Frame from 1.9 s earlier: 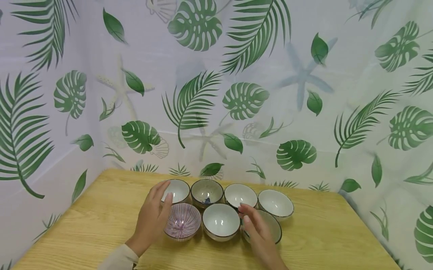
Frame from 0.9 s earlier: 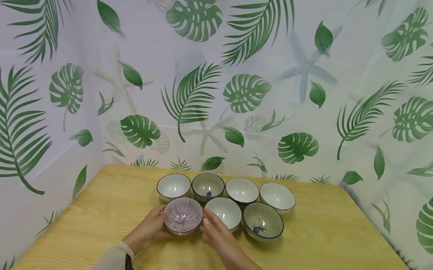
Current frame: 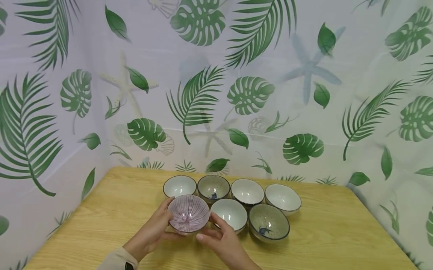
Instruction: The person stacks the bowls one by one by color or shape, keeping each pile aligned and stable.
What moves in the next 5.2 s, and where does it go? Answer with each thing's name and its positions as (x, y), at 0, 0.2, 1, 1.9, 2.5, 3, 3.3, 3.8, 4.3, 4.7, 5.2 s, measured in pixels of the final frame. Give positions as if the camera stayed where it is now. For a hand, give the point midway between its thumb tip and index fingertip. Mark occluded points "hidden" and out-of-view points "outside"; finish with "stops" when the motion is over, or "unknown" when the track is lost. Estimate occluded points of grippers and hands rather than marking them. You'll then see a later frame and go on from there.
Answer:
purple striped bowl: (188, 214) (193, 211) (219, 213) (232, 235) (235, 255) (236, 261) stops
left hand: (185, 200) (191, 198) (207, 201) (222, 224) (227, 247) (227, 252) (226, 254) (226, 254) (225, 253) (226, 242) (215, 204)
right hand: (212, 214) (213, 212) (241, 208) (252, 231) (256, 247) (256, 254) (255, 255) (256, 254) (256, 245) (259, 240) (259, 220)

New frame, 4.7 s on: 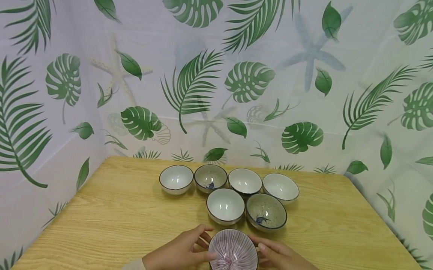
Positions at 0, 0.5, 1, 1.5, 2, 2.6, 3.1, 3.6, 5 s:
left hand: (223, 232) (212, 196) (209, 184) (210, 186) (218, 192) (219, 197) (217, 197) (216, 195) (221, 191)
right hand: (256, 230) (256, 211) (261, 189) (262, 184) (261, 185) (258, 187) (257, 191) (255, 193) (247, 201)

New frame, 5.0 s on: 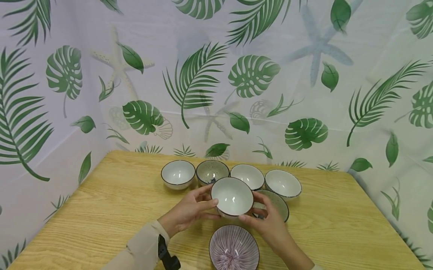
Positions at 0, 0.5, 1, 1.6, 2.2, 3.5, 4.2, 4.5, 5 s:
white bowl with dark rim: (232, 198) (235, 197) (236, 199) (240, 203) (242, 214) (239, 240) (236, 246) stops
left hand: (223, 187) (224, 189) (226, 190) (230, 192) (232, 200) (232, 225) (229, 232) stops
right hand: (249, 197) (255, 197) (258, 200) (260, 200) (261, 210) (256, 231) (254, 237) stops

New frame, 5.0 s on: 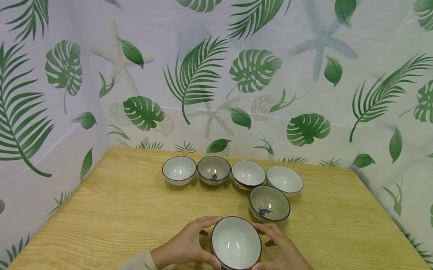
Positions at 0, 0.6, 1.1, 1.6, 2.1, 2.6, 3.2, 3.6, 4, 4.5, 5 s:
left hand: (230, 231) (229, 230) (228, 230) (227, 215) (207, 185) (187, 164) (179, 157) (170, 157) (174, 164) (178, 166) (179, 166)
right hand: (255, 234) (256, 233) (258, 219) (258, 211) (243, 197) (233, 188) (226, 176) (218, 173) stops

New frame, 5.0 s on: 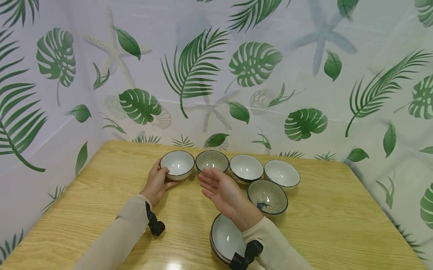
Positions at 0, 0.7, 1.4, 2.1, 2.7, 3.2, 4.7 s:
white bowl with dark rim: (177, 165) (175, 168) (179, 168) (187, 171) (191, 170) (196, 168) (196, 171)
left hand: (177, 161) (175, 163) (178, 164) (186, 166) (191, 161) (190, 158) (190, 163)

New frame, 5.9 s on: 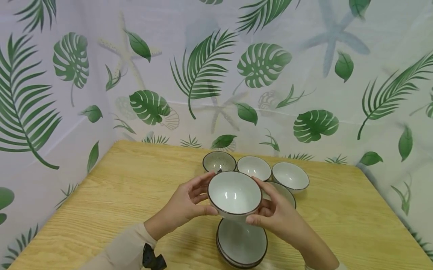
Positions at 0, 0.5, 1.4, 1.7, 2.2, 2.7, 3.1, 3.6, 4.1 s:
white bowl with dark rim: (235, 195) (247, 210) (249, 232) (248, 234) stops
left hand: (224, 185) (236, 197) (238, 217) (238, 219) (237, 220) (236, 221) (236, 221) (236, 214) (235, 208)
right hand: (251, 190) (263, 203) (264, 223) (263, 226) (260, 227) (261, 226) (262, 224) (263, 221) (266, 207)

